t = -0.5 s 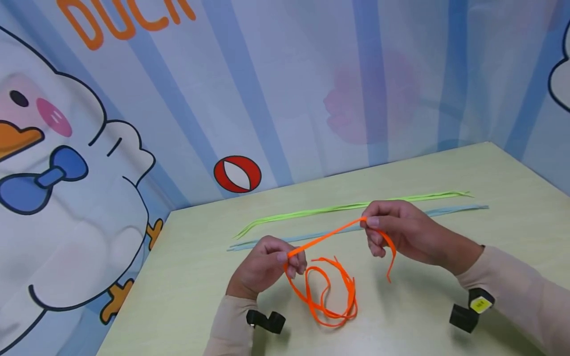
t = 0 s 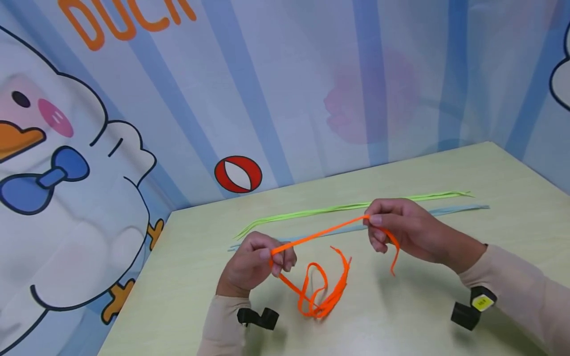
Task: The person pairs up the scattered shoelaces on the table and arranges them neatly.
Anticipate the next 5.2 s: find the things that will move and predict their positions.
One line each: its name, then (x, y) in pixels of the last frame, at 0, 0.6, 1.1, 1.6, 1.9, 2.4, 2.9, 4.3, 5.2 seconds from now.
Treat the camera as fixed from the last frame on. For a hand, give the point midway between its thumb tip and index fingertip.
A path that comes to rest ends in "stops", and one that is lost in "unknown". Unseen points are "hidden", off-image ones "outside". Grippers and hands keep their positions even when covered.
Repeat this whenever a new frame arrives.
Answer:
orange shoelace: (298, 242) (297, 235) (301, 225) (307, 212) (311, 209) (313, 210) (319, 211) (325, 215) (327, 224)
left hand: (277, 251) (258, 251) (247, 239) (243, 225) (243, 220) (241, 219) (241, 221) (237, 230) (238, 234)
right hand: (364, 222) (368, 218) (377, 212) (384, 205) (388, 201) (394, 199) (401, 198) (410, 201) (410, 207)

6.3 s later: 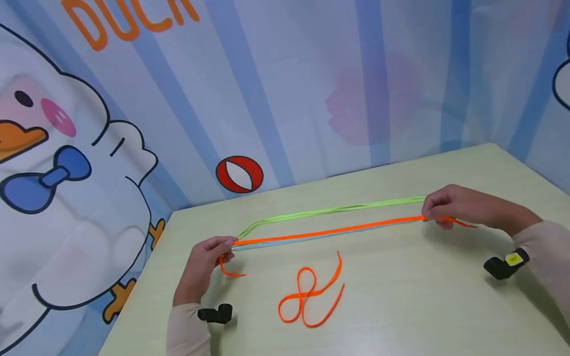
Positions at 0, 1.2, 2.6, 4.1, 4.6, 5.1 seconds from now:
orange shoelace: (331, 231) (336, 256) (335, 263) stops
orange shoelace: (309, 295) (309, 295) (309, 295) (314, 301) (333, 312) (330, 307)
left hand: (238, 236) (243, 265) (258, 252) (285, 252) stops
right hand: (415, 217) (425, 233) (403, 235) (346, 298) (362, 302) (355, 293)

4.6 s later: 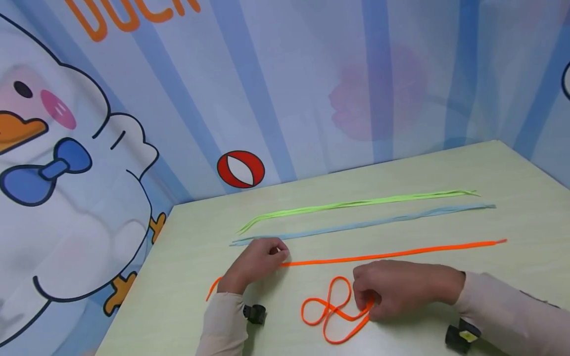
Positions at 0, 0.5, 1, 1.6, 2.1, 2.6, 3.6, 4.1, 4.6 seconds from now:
orange shoelace: (333, 309) (331, 304) (331, 282) (337, 278) (339, 274) (340, 270) (338, 268) (329, 264) (324, 243)
left hand: (287, 249) (289, 249) (292, 246) (296, 246) (304, 244) (334, 245) (329, 240) (311, 228) (284, 215)
right hand: (362, 300) (356, 290) (345, 270) (346, 259) (348, 249) (349, 244) (346, 237) (353, 229) (365, 215)

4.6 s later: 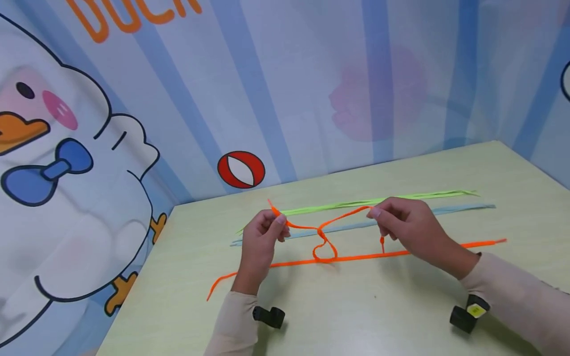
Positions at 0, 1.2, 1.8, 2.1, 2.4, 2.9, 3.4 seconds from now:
orange shoelace: (324, 243) (318, 237) (322, 233) (326, 227) (329, 225) (333, 233) (336, 238)
left hand: (285, 215) (221, 218) (219, 223) (217, 224) (218, 227) (223, 236) (223, 246)
right hand: (365, 215) (397, 188) (414, 192) (418, 197) (423, 203) (430, 215) (436, 220)

